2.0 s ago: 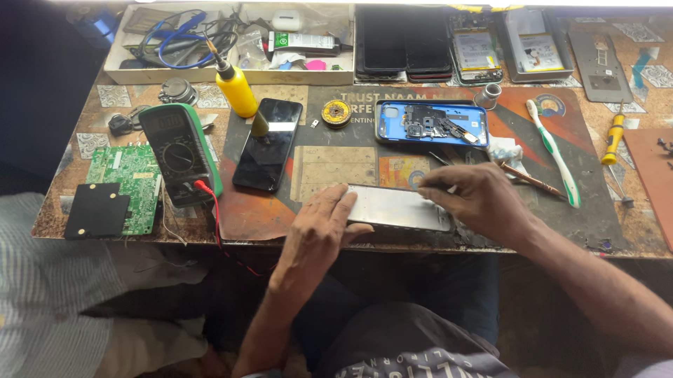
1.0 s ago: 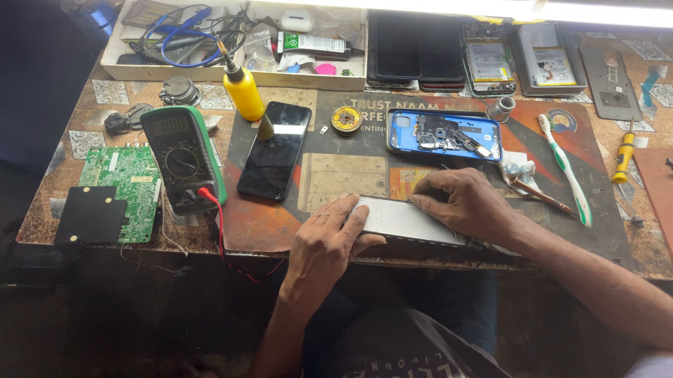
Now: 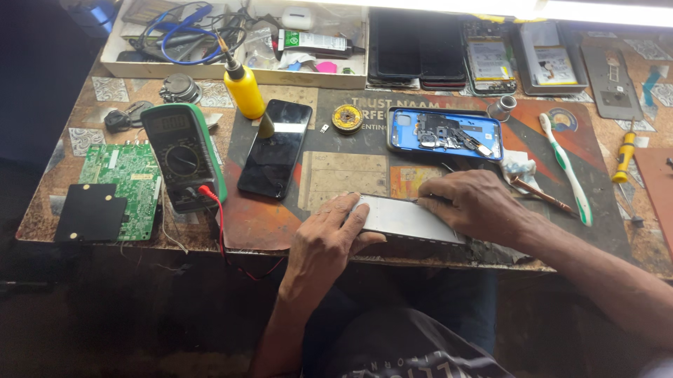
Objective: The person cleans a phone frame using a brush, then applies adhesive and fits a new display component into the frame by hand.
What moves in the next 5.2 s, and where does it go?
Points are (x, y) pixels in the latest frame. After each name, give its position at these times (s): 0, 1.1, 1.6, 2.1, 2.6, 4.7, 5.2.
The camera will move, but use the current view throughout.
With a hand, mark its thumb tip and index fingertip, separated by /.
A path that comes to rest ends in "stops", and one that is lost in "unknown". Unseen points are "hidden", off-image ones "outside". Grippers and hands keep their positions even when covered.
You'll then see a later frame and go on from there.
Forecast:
right hand: (422, 204)/(422, 196) (381, 195)/(388, 192) (378, 190)/(382, 186) (370, 190)/(369, 186) (367, 190)/(367, 186) (476, 210)/(475, 192) (472, 224)/(474, 203)

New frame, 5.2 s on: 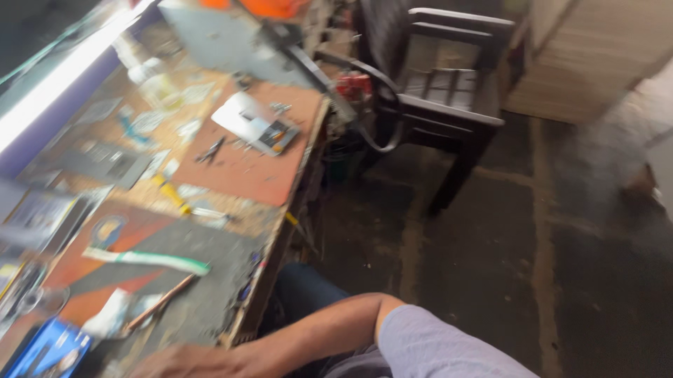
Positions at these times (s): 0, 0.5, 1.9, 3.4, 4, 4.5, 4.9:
green and white toothbrush: (147, 259) (147, 259) outside outside outside (109, 265) (116, 300)
right hand: outside outside outside outside (199, 373)/(151, 373) (148, 241)/(145, 235) (111, 357)/(104, 341)

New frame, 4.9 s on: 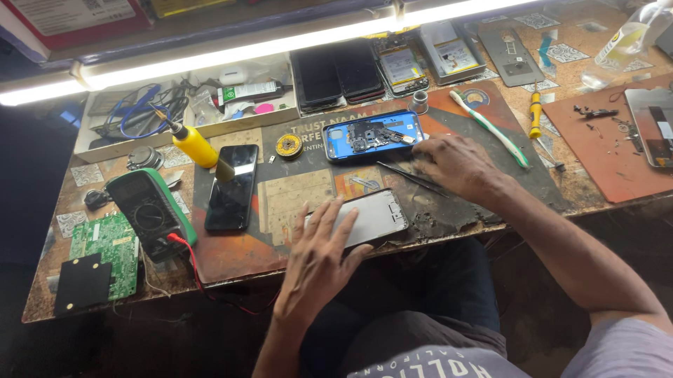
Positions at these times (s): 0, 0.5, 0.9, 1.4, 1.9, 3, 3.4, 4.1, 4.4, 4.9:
silver phone frame: (363, 220) (352, 229) (348, 231) (346, 230) (358, 263) (348, 258) (357, 233) (370, 214) (362, 215) (342, 227)
small thin metal scraper blade: hidden hidden (421, 160) (422, 156) (433, 191) (385, 261) (395, 219) (411, 146) (398, 141) (397, 154)
left hand: (368, 247)/(350, 211) (353, 261)/(331, 218) (324, 265)/(297, 214) (320, 268)/(303, 218) (309, 264)/(305, 264) (309, 266)/(291, 258) (331, 240)/(318, 226) (344, 222)/(329, 206) (341, 224)/(327, 205) (322, 200)/(315, 192)
right hand: (416, 167)/(417, 156) (408, 177)/(411, 162) (416, 177)/(421, 161) (416, 166)/(417, 141) (432, 193)/(439, 183) (387, 261)/(396, 265) (407, 190)/(413, 193) (416, 141)/(427, 142) (404, 144)/(413, 146) (391, 165)/(400, 159)

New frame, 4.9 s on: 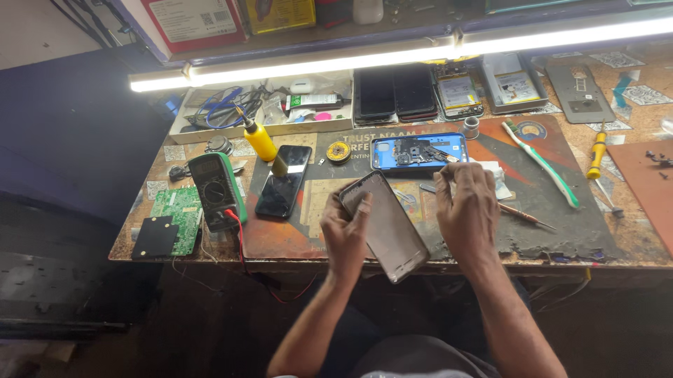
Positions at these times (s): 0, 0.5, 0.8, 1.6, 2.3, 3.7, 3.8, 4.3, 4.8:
silver phone frame: (383, 227) (381, 256) (379, 258) (370, 261) (368, 265) (366, 266) (367, 265) (367, 261) (364, 260)
small thin metal scraper blade: (445, 166) (452, 204) (448, 211) (432, 229) (408, 225) (400, 216) (401, 215) stops
left hand: (368, 198)/(363, 192) (385, 214)/(384, 208) (391, 217)/(391, 214) (397, 227)/(395, 235) (396, 230)/(396, 236) (396, 230)/(399, 235) (397, 230)/(399, 235) (396, 229)/(393, 236) (394, 228)/(392, 235)
right hand: (437, 175)/(447, 171) (450, 209)/(456, 203) (449, 213)/(454, 206) (435, 238)/(437, 228) (416, 239)/(415, 230) (405, 227)/(407, 215) (405, 223)/(408, 212) stops

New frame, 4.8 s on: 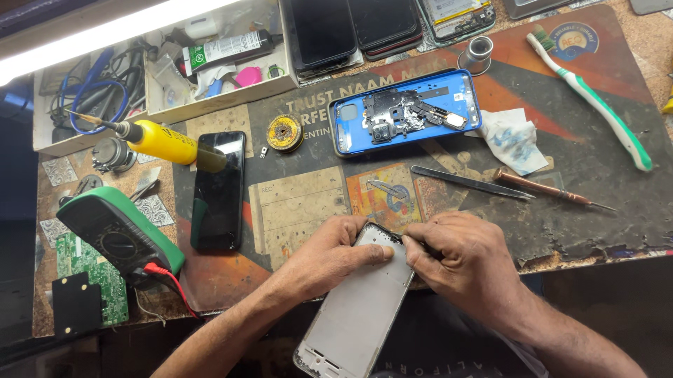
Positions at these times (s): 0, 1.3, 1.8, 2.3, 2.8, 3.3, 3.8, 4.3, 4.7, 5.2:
right hand: (408, 245)/(407, 232) (404, 238)/(399, 222) (409, 238)/(409, 228) (406, 239)/(403, 224) (407, 239)/(406, 227) (403, 236)/(402, 220) (405, 238)/(402, 223) (406, 239)/(404, 223) (405, 239)/(405, 225) (399, 236)/(396, 221)

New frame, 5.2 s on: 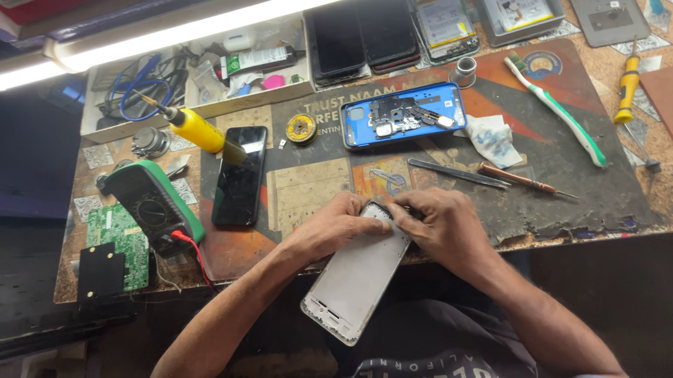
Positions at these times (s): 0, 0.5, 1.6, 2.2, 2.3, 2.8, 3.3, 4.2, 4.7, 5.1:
right hand: (392, 209)/(390, 198) (400, 203)/(399, 195) (406, 218)/(401, 200) (410, 211)/(395, 192) (411, 213)/(395, 192) (411, 214)/(393, 193) (414, 217)/(400, 196) (415, 223)/(399, 201) (412, 223)/(400, 202) (407, 213)/(392, 194)

